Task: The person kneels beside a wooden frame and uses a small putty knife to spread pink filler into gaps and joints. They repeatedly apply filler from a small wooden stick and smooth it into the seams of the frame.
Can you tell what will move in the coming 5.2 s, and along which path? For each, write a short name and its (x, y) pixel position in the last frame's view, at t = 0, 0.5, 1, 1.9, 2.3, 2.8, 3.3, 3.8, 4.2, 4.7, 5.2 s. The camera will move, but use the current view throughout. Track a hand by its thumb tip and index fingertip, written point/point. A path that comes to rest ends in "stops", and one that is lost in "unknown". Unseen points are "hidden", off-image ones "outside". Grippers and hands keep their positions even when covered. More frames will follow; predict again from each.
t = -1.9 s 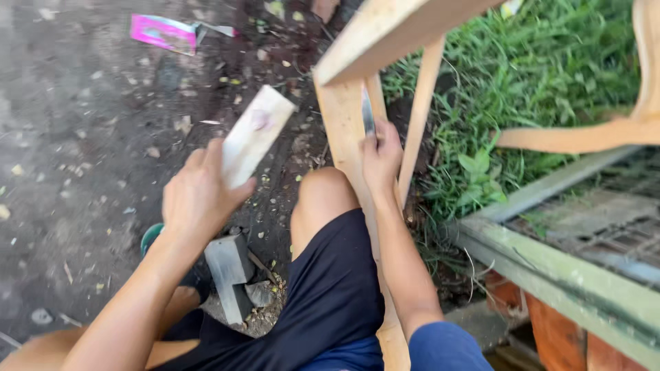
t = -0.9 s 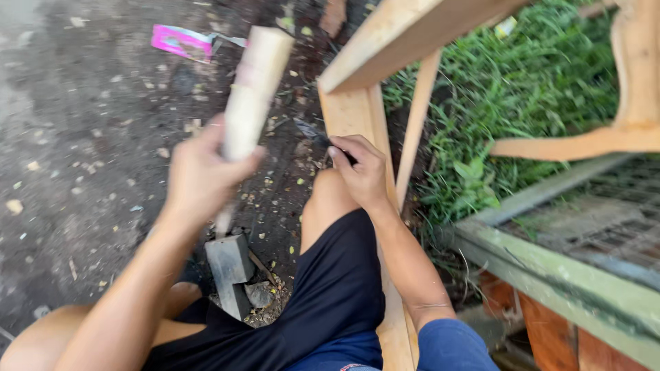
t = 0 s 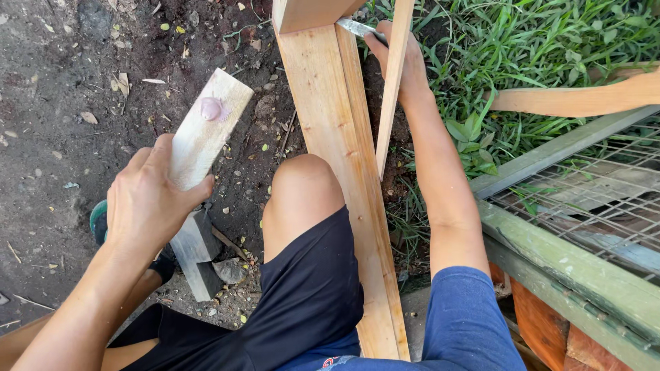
flat wooden stick with pink filler: (206, 130) (202, 124) (199, 122) (194, 127) (194, 127) (198, 124) (194, 124) (200, 110) (171, 88) (137, 103) (139, 106)
small putty knife: (371, 34) (387, 15) (372, 49) (377, 52) (371, 52) (374, 42) (373, 47) (355, 76) (338, 103) (329, 62) (316, 60)
left hand: (212, 182)/(170, 145) (208, 175)/(166, 133) (205, 175)/(162, 130) (200, 179)/(163, 146) (199, 180)/(162, 141) (203, 177)/(168, 139) (200, 178)/(164, 138) (204, 168)/(166, 129) (179, 152)/(125, 100) (144, 171)/(99, 120) (143, 174)/(94, 115)
right hand: (371, 43)/(367, 34) (395, 32)/(397, 27) (378, 52)/(373, 36) (378, 63)/(381, 43) (375, 58)/(377, 41) (378, 49)/(380, 28) (382, 52)/(379, 38) (398, 64)/(402, 52) (325, 118)/(338, 98) (312, 61)/(328, 35) (302, 53)/(320, 25)

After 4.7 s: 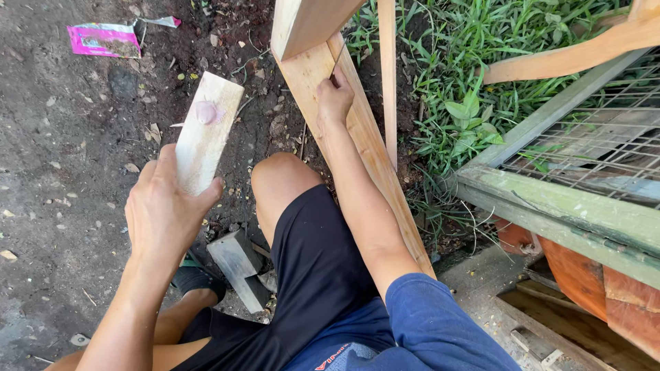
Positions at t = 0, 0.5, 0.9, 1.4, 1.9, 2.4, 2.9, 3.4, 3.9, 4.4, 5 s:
flat wooden stick with pink filler: (206, 133) (207, 135) (212, 135) (214, 133) (209, 69) outside outside hidden hidden hidden hidden
small putty knife: (334, 70) (324, 70) (327, 67) (349, 77) (393, 108) (348, 70) (397, 124) hidden hidden hidden hidden
left hand: (219, 184)/(181, 152) (219, 187)/(177, 148) (222, 185)/(179, 145) (228, 181)/(187, 149) (223, 128)/(178, 103) (147, 77)/(107, 30) outside unknown
right hand: (320, 72)/(329, 48) (311, 68)/(321, 42) (320, 71)/(324, 49) (354, 89)/(350, 66) (391, 119)/(396, 106) (346, 97)/(353, 76) (390, 159)/(409, 120) unknown

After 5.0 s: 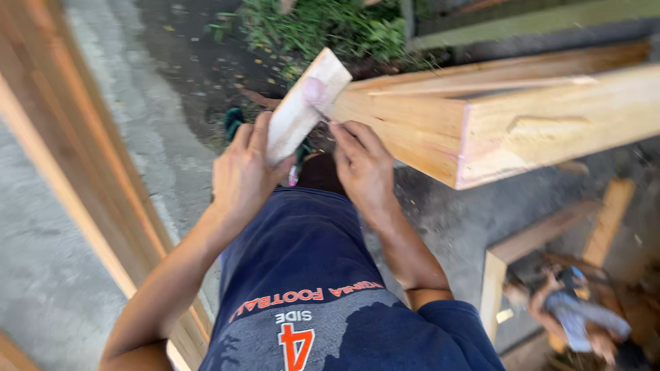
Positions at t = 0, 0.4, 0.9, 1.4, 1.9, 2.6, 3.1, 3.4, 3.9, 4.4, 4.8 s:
flat wooden stick with pink filler: (305, 108) (324, 102) (342, 152) (328, 162) (327, 163) (329, 160) (333, 159) (333, 158) (332, 159) (332, 157) (345, 144)
small putty knife: (329, 121) (405, 156) (448, 147) (444, 143) (434, 137) (446, 138) (440, 128) (440, 141) (462, 142) (440, 118) (396, 132)
left hand: (292, 161)/(267, 112) (309, 155)/(289, 109) (351, 185)/(316, 158) (341, 186)/(304, 166) (339, 185)/(302, 165) (340, 185)/(304, 161) (344, 185)/(308, 164) (344, 185)/(308, 164) (343, 186)/(309, 166) (344, 187)/(310, 166) (357, 187)/(322, 160)
right hand: (341, 142)/(334, 122) (414, 162)/(411, 146) (477, 145)/(462, 142) (464, 135)/(451, 140) (450, 133)/(438, 134) (461, 137)/(442, 145) (461, 135)/(453, 133) (459, 128)/(443, 134) (480, 122)/(464, 130) (452, 106)/(438, 121) (421, 130)/(405, 125)

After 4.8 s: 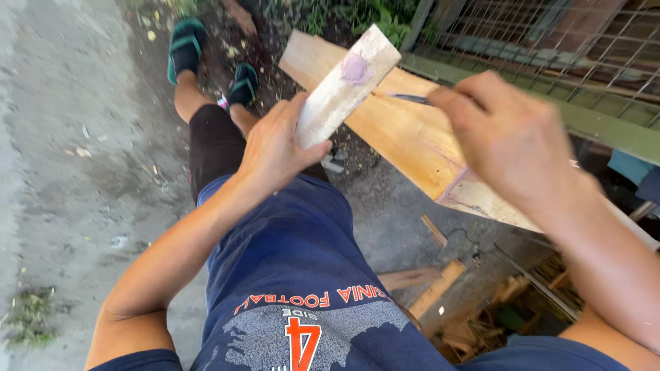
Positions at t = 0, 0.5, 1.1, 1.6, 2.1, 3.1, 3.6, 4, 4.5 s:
flat wooden stick with pink filler: (343, 88) (372, 85) (338, 92) (325, 93) (330, 97) (338, 102) (328, 101) (333, 102) (334, 109)
small putty knife: (425, 100) (421, 90) (457, 144) (455, 136) (483, 149) (475, 168) (488, 187) (477, 188) (468, 176)
left hand: (326, 146)/(306, 89) (347, 151)/(330, 91) (324, 145)/(301, 90) (315, 141)/(289, 88) (317, 144)/(294, 91) (320, 147)/(303, 94) (312, 148)/(296, 97) (313, 152)/(302, 104) (313, 156)/(303, 109)
right hand: (454, 113)/(441, 98) (446, 114)/(429, 89) (493, 151)/(468, 143) (488, 135)/(460, 133) (536, 161)/(490, 155) (498, 206)/(479, 174) (491, 204)/(483, 190) (471, 197)/(469, 187) (464, 189)/(463, 179)

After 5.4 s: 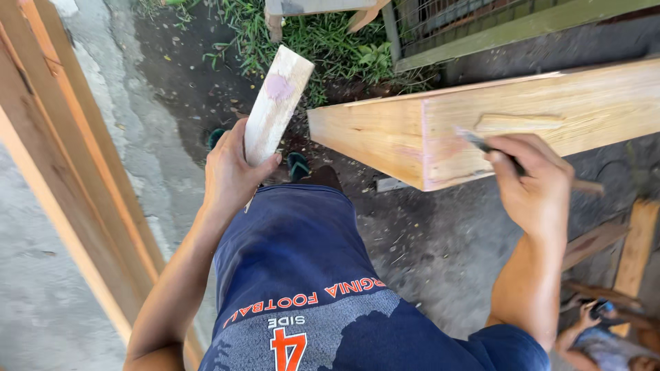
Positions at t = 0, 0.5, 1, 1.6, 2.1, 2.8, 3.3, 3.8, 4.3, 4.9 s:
flat wooden stick with pink filler: (275, 105) (240, 61) outside outside outside outside outside (363, 6) (359, 0) outside
small putty knife: (489, 148) (314, 145) outside outside (395, 61) (479, 18) (441, 22) (446, 42) (463, 46) (475, 58)
left hand: (278, 158)/(254, 120) (228, 108)/(211, 56) outside outside outside outside outside (316, 0)/outside outside outside
right hand: (492, 153)/(492, 140) (318, 162)/(322, 149) (315, 8)/outside outside (386, 68)/(391, 62) (473, 23)/(488, 14) (420, 18)/(446, 22) (460, 44)/(457, 46) (474, 41)/(475, 52) (482, 52)/(484, 68)

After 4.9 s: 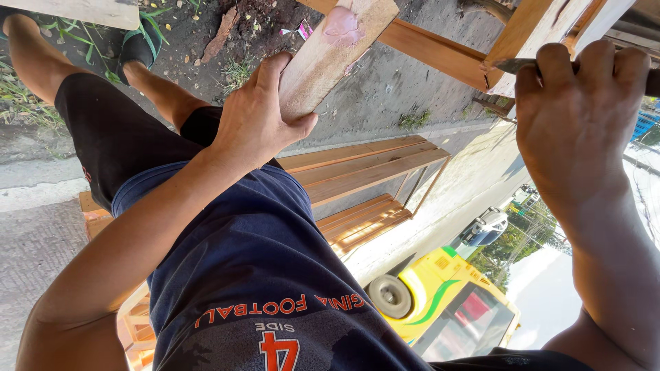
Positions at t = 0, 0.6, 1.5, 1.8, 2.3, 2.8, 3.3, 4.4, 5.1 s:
flat wooden stick with pink filler: (330, 54) (398, 25) outside outside outside outside outside outside outside
small putty knife: (526, 67) (520, 65) (523, 68) (522, 69) (519, 57) (519, 57) (526, 59) (471, 17) (494, 67)
left hand: (314, 119)/(285, 58) (392, 94)/(361, 41) (445, 65)/(425, 14) (444, 64)/(427, 12) (447, 64)/(430, 12) (450, 63)/(433, 11) (453, 59)/(436, 8) (407, 76)/(374, 32) (433, 62)/(415, 8)
right hand: (539, 88)/(547, 100) (541, 72)/(540, 84) (547, 80)/(542, 75) (546, 79)/(535, 68) (549, 64)/(543, 57) (548, 60)/(550, 56) (560, 51)/(543, 49) (495, 40)/(483, 26) (537, 68)/(525, 74)

